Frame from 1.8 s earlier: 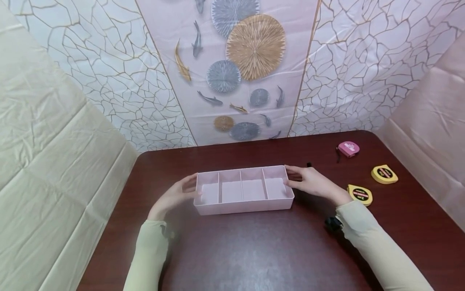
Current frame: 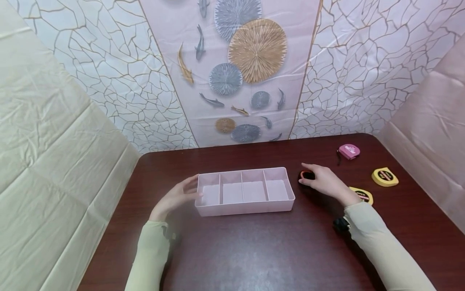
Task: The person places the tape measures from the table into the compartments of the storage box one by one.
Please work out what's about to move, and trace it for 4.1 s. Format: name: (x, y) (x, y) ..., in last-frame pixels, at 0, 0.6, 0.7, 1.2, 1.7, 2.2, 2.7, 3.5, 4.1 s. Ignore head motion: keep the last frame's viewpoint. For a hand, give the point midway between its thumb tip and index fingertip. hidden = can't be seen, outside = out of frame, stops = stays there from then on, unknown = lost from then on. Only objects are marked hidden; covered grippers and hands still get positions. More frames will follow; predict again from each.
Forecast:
black and orange tape measure: (307, 177) (307, 178) (307, 178) (307, 178) (308, 178) (308, 178) (308, 177) (310, 173) (314, 168)
right hand: (304, 171) (308, 174) (308, 175) (309, 176) (309, 176) (309, 177) (309, 176) (311, 172) (315, 167)

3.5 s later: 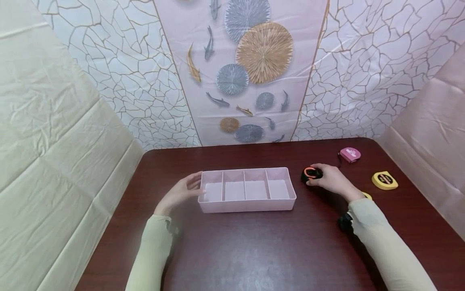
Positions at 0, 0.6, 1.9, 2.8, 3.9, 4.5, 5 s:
black and orange tape measure: (312, 174) (316, 168) (328, 141) (334, 112) (304, 107) (291, 104) (288, 108)
right hand: (313, 173) (317, 168) (326, 141) (331, 113) (302, 110) (290, 106) (287, 110)

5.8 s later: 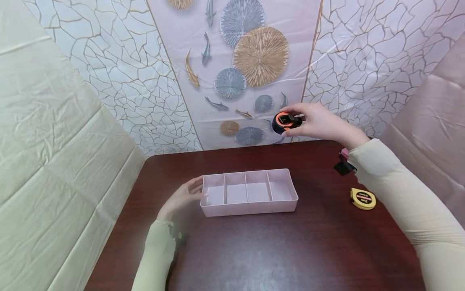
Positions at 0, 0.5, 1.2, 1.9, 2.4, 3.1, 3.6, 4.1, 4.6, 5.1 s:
black and orange tape measure: (286, 122) (285, 131) (285, 143) (285, 154) (285, 161) (284, 169) (283, 175) (283, 176) stops
right hand: (285, 126) (283, 133) (283, 145) (284, 156) (284, 162) (284, 169) (284, 176) (283, 177) (281, 179) (280, 179)

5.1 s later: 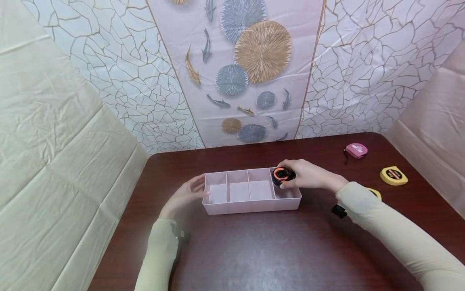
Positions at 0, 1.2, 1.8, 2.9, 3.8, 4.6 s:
black and orange tape measure: (283, 175) (283, 179) (283, 181) (285, 191) stops
right hand: (282, 177) (284, 181) (284, 183) (283, 180) (284, 171) (292, 165)

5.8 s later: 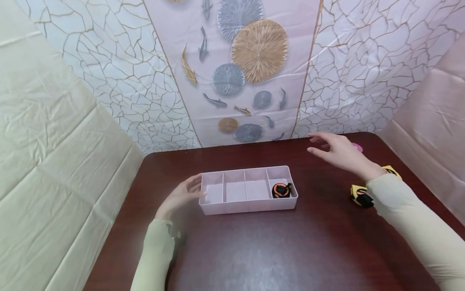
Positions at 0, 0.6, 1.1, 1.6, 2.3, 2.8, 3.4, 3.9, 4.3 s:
right hand: (311, 143) (333, 144) (344, 154) (350, 164) (355, 179) (355, 188) (357, 194) stops

